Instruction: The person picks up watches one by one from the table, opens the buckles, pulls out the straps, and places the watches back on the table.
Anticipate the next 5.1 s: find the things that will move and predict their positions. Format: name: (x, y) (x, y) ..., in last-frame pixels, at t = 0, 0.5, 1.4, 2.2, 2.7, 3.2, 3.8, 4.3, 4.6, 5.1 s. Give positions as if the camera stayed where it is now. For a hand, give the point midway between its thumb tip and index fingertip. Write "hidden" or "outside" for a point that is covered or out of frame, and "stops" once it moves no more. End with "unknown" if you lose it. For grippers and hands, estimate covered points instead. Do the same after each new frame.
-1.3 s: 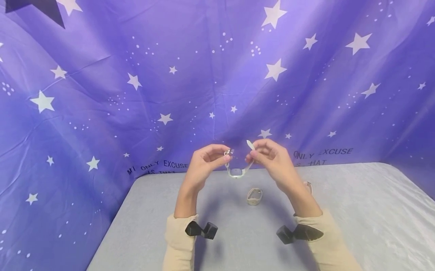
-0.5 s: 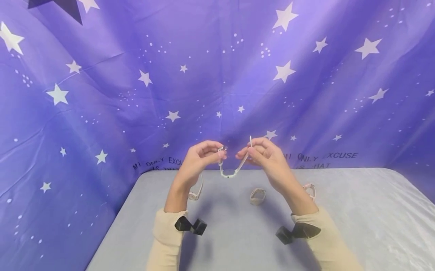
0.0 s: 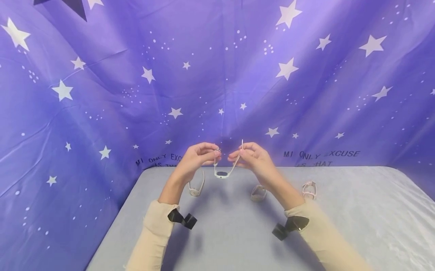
pale mint green watch: (222, 175) (218, 180) (215, 190) stops
left hand: (222, 153) (216, 160) (212, 172) stops
right hand: (241, 151) (235, 158) (229, 171) (228, 173) (227, 173) (226, 174) (225, 173) (225, 173) (226, 172) (227, 169)

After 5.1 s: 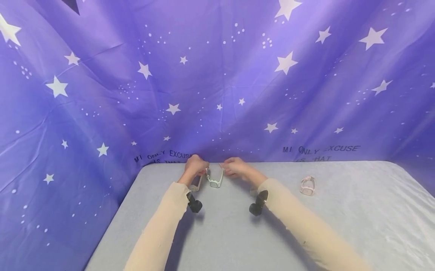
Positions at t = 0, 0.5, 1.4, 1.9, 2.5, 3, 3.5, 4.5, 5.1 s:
beige watch: hidden (258, 189) (258, 189) (258, 188) (258, 188) (258, 188) (256, 185) (253, 152) (248, 151)
left hand: (208, 168) (229, 158) (254, 185) (257, 189) (259, 189) (259, 189) (256, 185) (252, 154) (247, 150)
right hand: (226, 165) (245, 159) (266, 184) (266, 190) (267, 190) (266, 191) (265, 187) (263, 154) (256, 147)

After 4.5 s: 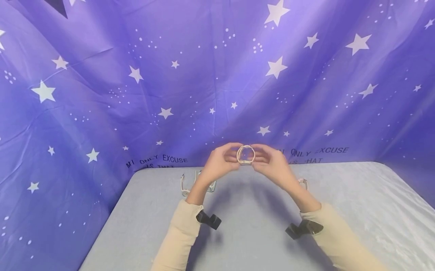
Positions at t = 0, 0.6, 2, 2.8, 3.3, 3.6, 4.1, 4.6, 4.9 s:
beige watch: (245, 155) (241, 154) (240, 162) (239, 164) stops
left hand: (245, 157) (240, 153) (237, 162) (239, 163) stops
right hand: (256, 157) (249, 150) (248, 159) (245, 156) stops

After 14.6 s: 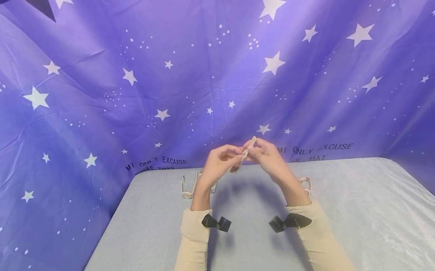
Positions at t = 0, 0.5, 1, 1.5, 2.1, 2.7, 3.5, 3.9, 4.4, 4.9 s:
right hand: (249, 149) (248, 150) (248, 151) (248, 150) (248, 150) (248, 149) (248, 147) (243, 151) (244, 157) (244, 156)

